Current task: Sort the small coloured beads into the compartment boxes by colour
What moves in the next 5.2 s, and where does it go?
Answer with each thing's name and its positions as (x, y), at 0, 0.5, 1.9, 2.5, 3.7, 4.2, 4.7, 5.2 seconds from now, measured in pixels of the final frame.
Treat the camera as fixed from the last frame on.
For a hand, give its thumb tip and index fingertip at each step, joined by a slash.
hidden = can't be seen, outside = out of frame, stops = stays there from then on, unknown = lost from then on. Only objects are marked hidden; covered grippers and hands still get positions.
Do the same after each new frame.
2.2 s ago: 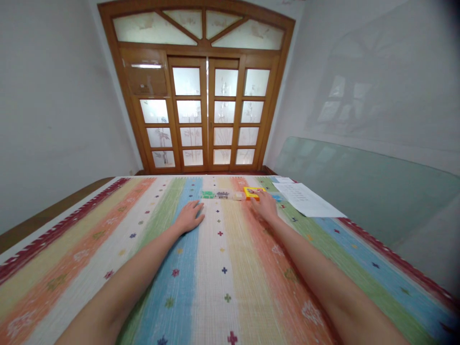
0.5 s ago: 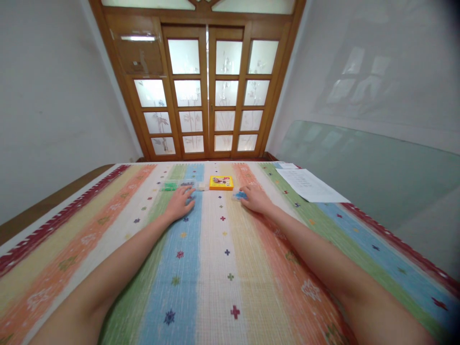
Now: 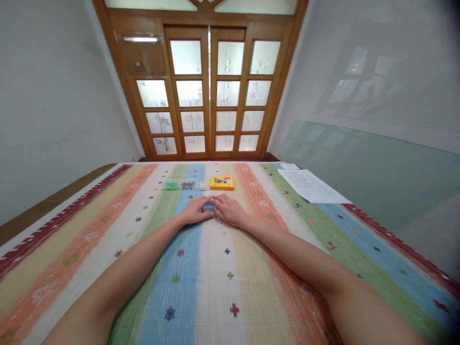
yellow box with picture lid: (222, 183) (222, 183) (222, 183) (222, 183) (222, 183) (219, 182) (221, 192) (215, 192)
small clear plastic box: (208, 206) (210, 208) (214, 201) (211, 201) (245, 188) (247, 190) stops
left hand: (213, 213)/(214, 196) (213, 216)/(213, 194) (205, 204)/(209, 192) (204, 194)/(206, 186) (227, 229)/(229, 214) (225, 231)/(229, 226) (219, 218)/(223, 216) (212, 204)/(214, 209)
right hand: (214, 211)/(211, 205) (217, 209)/(214, 207) (222, 204)/(218, 198) (215, 209)/(212, 191) (243, 192)/(244, 186) (221, 191)/(221, 179) (218, 194)/(222, 185) (219, 199)/(220, 182)

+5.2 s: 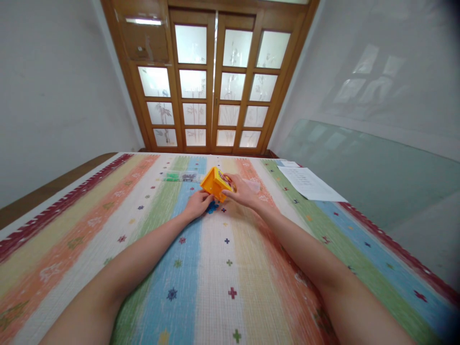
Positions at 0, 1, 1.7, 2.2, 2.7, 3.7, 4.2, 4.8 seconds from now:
yellow box with picture lid: (218, 184) (215, 193) (215, 190) (220, 189) (221, 182) (226, 178) stops
small clear plastic box: (201, 177) (201, 177) (201, 177) (201, 177) (201, 177) (204, 179) (209, 190) (213, 192)
left hand: (214, 196)/(216, 201) (201, 187)/(204, 187) (208, 189)/(208, 182) (212, 186)/(217, 185) (205, 185)/(210, 188) (218, 211)/(223, 205) (207, 191)/(205, 182) (214, 197)/(213, 190)
right hand: (221, 191)/(223, 175) (221, 216)/(222, 187) (217, 207)/(223, 181) (220, 203)/(222, 181) (228, 190)/(222, 180) (200, 182)/(202, 176) (213, 193)/(212, 186) (220, 191)/(215, 185)

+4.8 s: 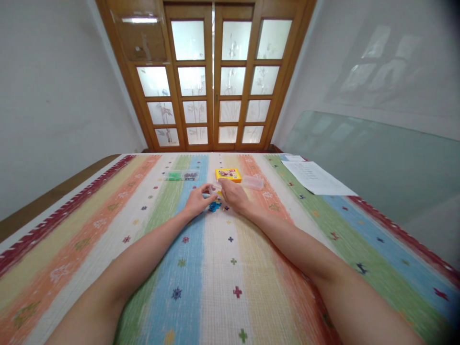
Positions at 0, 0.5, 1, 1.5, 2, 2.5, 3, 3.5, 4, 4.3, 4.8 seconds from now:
small clear plastic box: (216, 191) (217, 189) (215, 188) (213, 189) (208, 185) (205, 177) hidden hidden hidden hidden hidden
small clear plastic box: (190, 175) (190, 175) (190, 175) (190, 175) (190, 175) (190, 175) (189, 176) (195, 179) (209, 189) (210, 187) (213, 184)
left hand: (216, 195)/(215, 188) (207, 196)/(214, 181) (208, 194)/(211, 178) (209, 188)/(212, 184) (197, 186)/(199, 184) (186, 184)/(188, 184) (183, 183)/(185, 183) (193, 180)/(188, 169) (213, 192)/(209, 181) (213, 193)/(208, 177) (208, 189)/(207, 178)
right hand: (222, 189)/(217, 183) (229, 187)/(223, 180) (223, 191)/(218, 184) (218, 195)/(211, 184) (212, 188)/(206, 182) (207, 179)/(205, 173) (190, 181)/(190, 169) (200, 185)/(198, 174) (216, 193)/(212, 187) (220, 188)/(216, 183) (224, 186)/(221, 179)

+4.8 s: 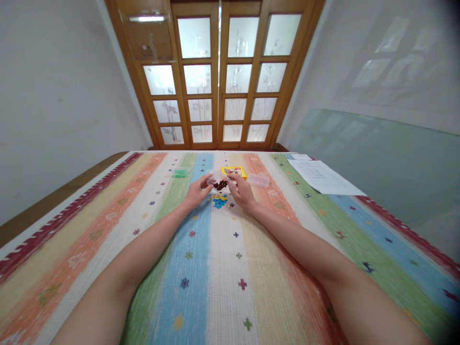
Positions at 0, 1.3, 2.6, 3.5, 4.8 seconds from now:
small clear plastic box: (219, 181) (215, 183) (193, 174) (197, 172) (197, 172)
small clear plastic box: (180, 173) (180, 173) (180, 173) (175, 173) (213, 185)
left hand: (214, 186)/(213, 175) (210, 177)/(214, 176) (176, 175)/(178, 175) (169, 177)/(170, 170) (219, 188)/(213, 179)
right hand: (230, 184)/(226, 177) (219, 194)/(216, 180) (197, 178)/(193, 172) (179, 178)/(178, 169) (219, 189)/(220, 189)

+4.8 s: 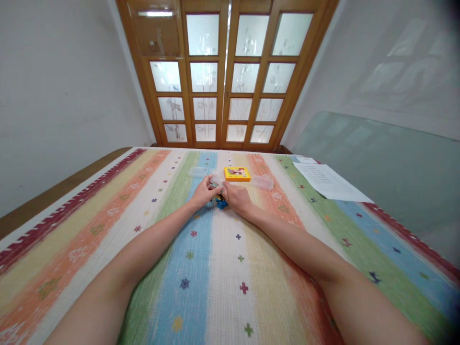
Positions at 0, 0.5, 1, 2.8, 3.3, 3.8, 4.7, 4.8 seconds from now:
small clear plastic box: (263, 181) (263, 181) (263, 181) (261, 179) (258, 177) (251, 177) stops
small clear plastic box: (216, 185) (221, 187) (220, 188) (189, 168) stops
left hand: (222, 189)/(217, 179) (219, 192)/(217, 172) (209, 196)/(224, 179) (192, 168)/(187, 162) (189, 168)/(188, 167) unknown
right hand: (222, 190)/(223, 190) (233, 184)/(230, 178) (231, 191)/(230, 190) (259, 178)/(259, 176) (260, 176)/(256, 175) (252, 179)/(252, 175) (244, 181)/(244, 172) (243, 180)/(243, 172)

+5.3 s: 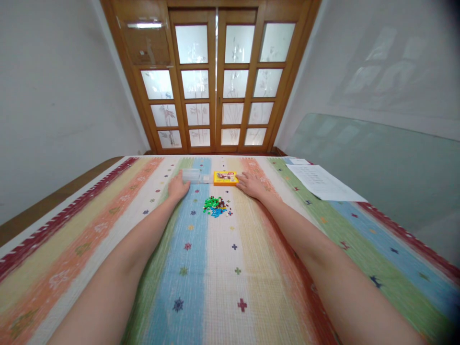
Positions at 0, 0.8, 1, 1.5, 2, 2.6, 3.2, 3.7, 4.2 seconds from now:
yellow box with picture lid: (226, 178) (223, 178) (216, 178) (196, 179) (190, 178) stops
small clear plastic box: (244, 179) (241, 178) (234, 180) (213, 180) stops
small clear plastic box: (206, 177) (204, 178) (197, 179) (176, 180) (170, 178) stops
small clear plastic box: (193, 176) (191, 176) (184, 177) (163, 177) (158, 176) stops
small clear plastic box: (185, 175) (183, 176) (176, 176) (155, 177) (150, 176) stops
pile of small coloured beads: (215, 206) (215, 206) (215, 206) (215, 206) (215, 206) (213, 206) (188, 204) (163, 198) (176, 199)
left hand: (190, 182)/(182, 170) (186, 183)/(180, 171) (180, 183)/(173, 172) (158, 182)/(152, 174) (147, 181)/(142, 174) (183, 195)/(184, 188) (166, 196)/(170, 194) (151, 193)/(156, 191) (184, 203)/(181, 190)
right hand: (237, 184)/(236, 176) (235, 184)/(234, 177) (228, 185)/(228, 178) (207, 185)/(207, 178) (211, 184)/(210, 176) (209, 218)/(207, 195) (181, 208)/(181, 199) (157, 203)/(159, 194) (210, 190)/(210, 177)

